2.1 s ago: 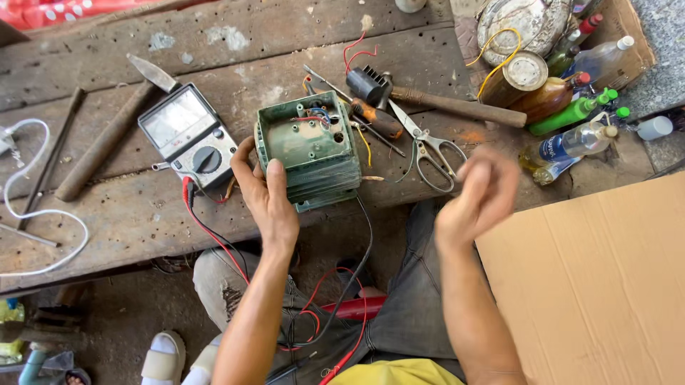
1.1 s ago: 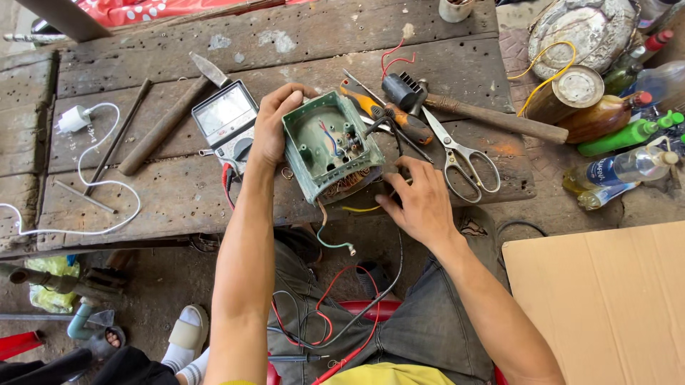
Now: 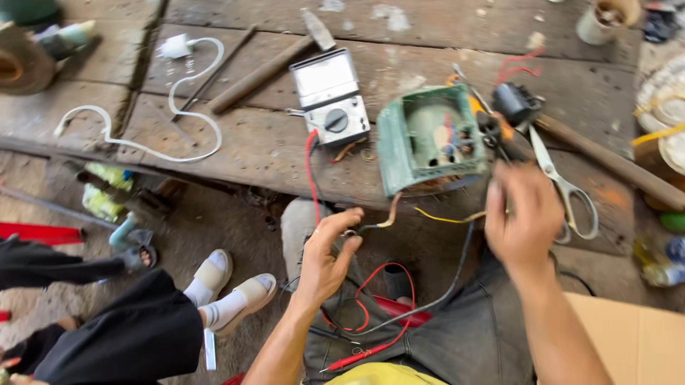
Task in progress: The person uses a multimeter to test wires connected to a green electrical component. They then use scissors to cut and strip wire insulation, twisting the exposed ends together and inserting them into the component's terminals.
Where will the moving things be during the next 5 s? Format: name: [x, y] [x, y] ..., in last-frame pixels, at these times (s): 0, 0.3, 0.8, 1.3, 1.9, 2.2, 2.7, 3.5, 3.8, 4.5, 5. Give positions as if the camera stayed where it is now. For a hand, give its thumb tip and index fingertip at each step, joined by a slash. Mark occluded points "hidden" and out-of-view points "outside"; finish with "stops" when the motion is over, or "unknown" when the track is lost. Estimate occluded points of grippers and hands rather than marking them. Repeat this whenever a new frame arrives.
red multimeter probe: [349, 360] [349, 360] [349, 360] [336, 374] [463, 291] [497, 219] [442, 184] [511, 208] [486, 248] [478, 240] [478, 241]
black multimeter probe: [324, 333] [324, 333] [324, 333] [331, 337] [339, 293] [410, 202] [417, 187] [452, 202] [421, 212] [338, 292] [355, 277]
left hand: [359, 236]/[360, 219] [332, 269]/[317, 250] [322, 304]/[335, 293] [326, 346]/[324, 335] [340, 303]/[353, 285] [427, 195]/[433, 183] [412, 182]/[433, 169] [457, 188]/[473, 178] [441, 186]/[446, 188] [347, 284]/[345, 263] [357, 271]/[360, 262]
right hand: [498, 185]/[498, 170] [391, 308]/[385, 298] [367, 307]/[362, 301] [344, 367]/[355, 366] [472, 284]/[451, 271] [487, 208]/[476, 196] [450, 188]/[436, 169] [517, 205]/[500, 181] [496, 236]/[492, 207] [490, 227]/[484, 212] [489, 229]/[486, 211]

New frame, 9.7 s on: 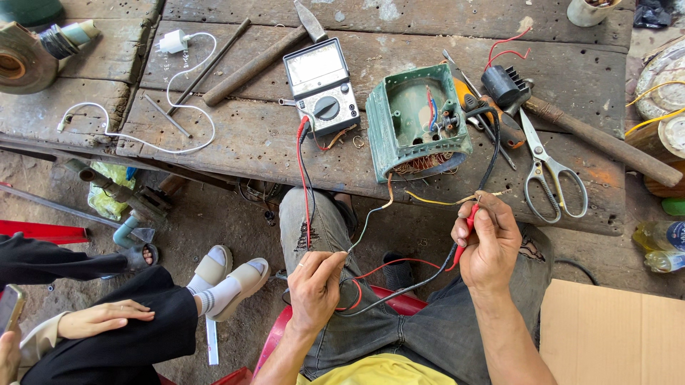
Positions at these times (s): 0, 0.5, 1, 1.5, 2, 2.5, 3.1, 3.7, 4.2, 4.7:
red multimeter probe: [470, 222] [469, 220] [490, 221] [511, 195] [498, 210] [478, 190] [471, 184] [461, 248] [428, 171] [446, 180]
black multimeter probe: [340, 258] [338, 258] [295, 275] [339, 267] [360, 231] [372, 212] hidden hidden hidden hidden
left hand: [341, 258]/[345, 255] [340, 259]/[346, 255] [310, 261]/[312, 249] [360, 251]/[366, 244] [382, 217]/[385, 208] [392, 199]/[394, 187] [416, 167]/[392, 121] [388, 183]/[378, 154] [397, 214]/[396, 191] [410, 210]/[396, 167]
right hand: [478, 213]/[477, 199] [477, 213]/[476, 196] [503, 211]/[500, 193] [467, 184]/[474, 177] [471, 195]/[475, 203] [449, 173]/[455, 161] [446, 168]/[448, 170] [436, 230]/[435, 233] [399, 160]/[407, 163] [423, 163]/[430, 162]

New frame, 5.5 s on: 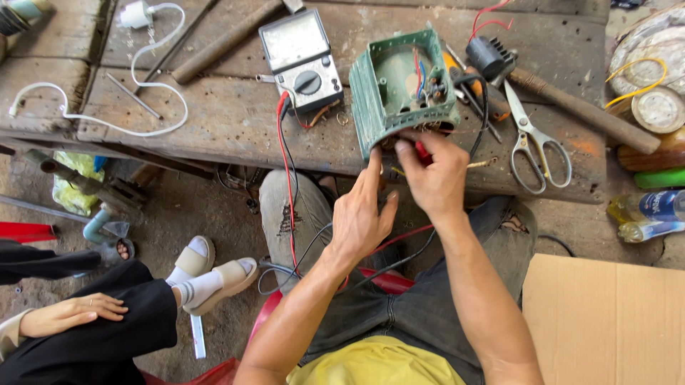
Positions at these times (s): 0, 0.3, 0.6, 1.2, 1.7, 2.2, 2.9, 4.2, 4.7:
red multimeter probe: [422, 151] [483, 153] [430, 194] [385, 333] [370, 310] [360, 294] stops
green wire with beige sleeve and ring terminal: [371, 178] [371, 178] [371, 178] [371, 178] [371, 178] [389, 186] [384, 202] [395, 177] [369, 190]
left hand: [393, 195]/[378, 147] [398, 212]/[401, 187] [397, 207]/[410, 180] [371, 342]/[370, 345] [389, 296]/[390, 286] [393, 194]/[388, 192] [381, 210]/[386, 206] [413, 196]/[398, 175] [371, 187]/[364, 156]
right hand: [401, 140]/[400, 136] [471, 141]/[463, 129] [430, 194]/[405, 162] [426, 160]/[399, 154] [391, 160]/[399, 163] [405, 165]/[407, 162] [394, 139]/[393, 148] [389, 135]/[398, 136] [391, 135]/[396, 138]

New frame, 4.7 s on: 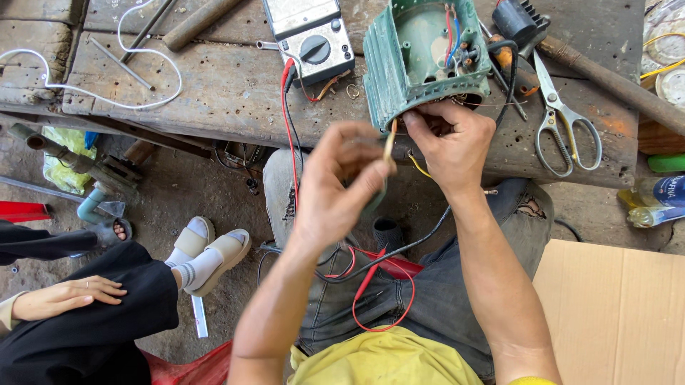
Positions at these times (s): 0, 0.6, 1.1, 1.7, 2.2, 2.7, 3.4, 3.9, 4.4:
green wire with beige sleeve and ring terminal: [385, 171] [388, 185] [460, 164] [472, 160] [472, 162] [471, 160] [475, 167] [474, 170] [450, 188]
left hand: [389, 167]/[382, 132] [375, 138]/[368, 123] [436, 187]/[426, 185] [394, 171]/[374, 176] [389, 167]/[366, 176] [407, 177]/[389, 172] [438, 169]/[392, 115] [414, 158]/[387, 111] [402, 168]/[414, 158]
right hand: [408, 110]/[413, 113] [397, 140]/[419, 119] [426, 116]/[428, 108] [443, 116]/[441, 112] [440, 118]/[439, 114] [434, 115]/[436, 108] [451, 129]/[445, 122] [448, 129]/[443, 123] [428, 150]/[427, 142]

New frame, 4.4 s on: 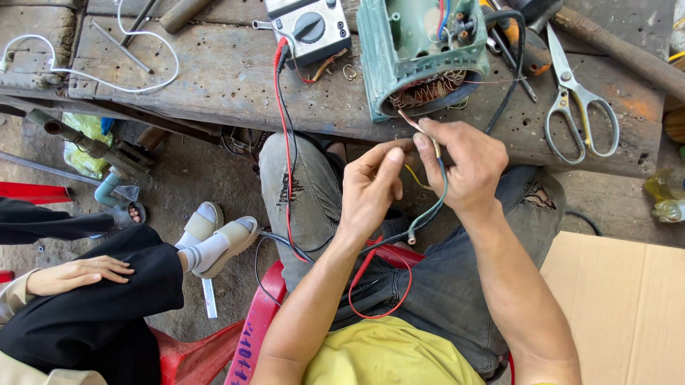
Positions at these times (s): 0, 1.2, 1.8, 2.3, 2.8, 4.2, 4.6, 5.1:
green wire with beige sleeve and ring terminal: [443, 173] [401, 179] [374, 202] [393, 239] [385, 249] [410, 294] [407, 270] [395, 306]
left hand: [396, 153]/[410, 143] [328, 81]/[323, 76] [374, 219]/[381, 204] [401, 291]/[408, 276] [396, 277]/[405, 263] [405, 302]/[413, 291] [402, 277]/[396, 282] [388, 321]/[381, 313]
right hand: [420, 133]/[419, 124] [413, 172]/[413, 150] [418, 232]/[421, 201] [420, 257]/[415, 278] [424, 276]/[412, 241] [416, 312]/[421, 297] [423, 278]/[424, 264] [406, 315]/[403, 302]

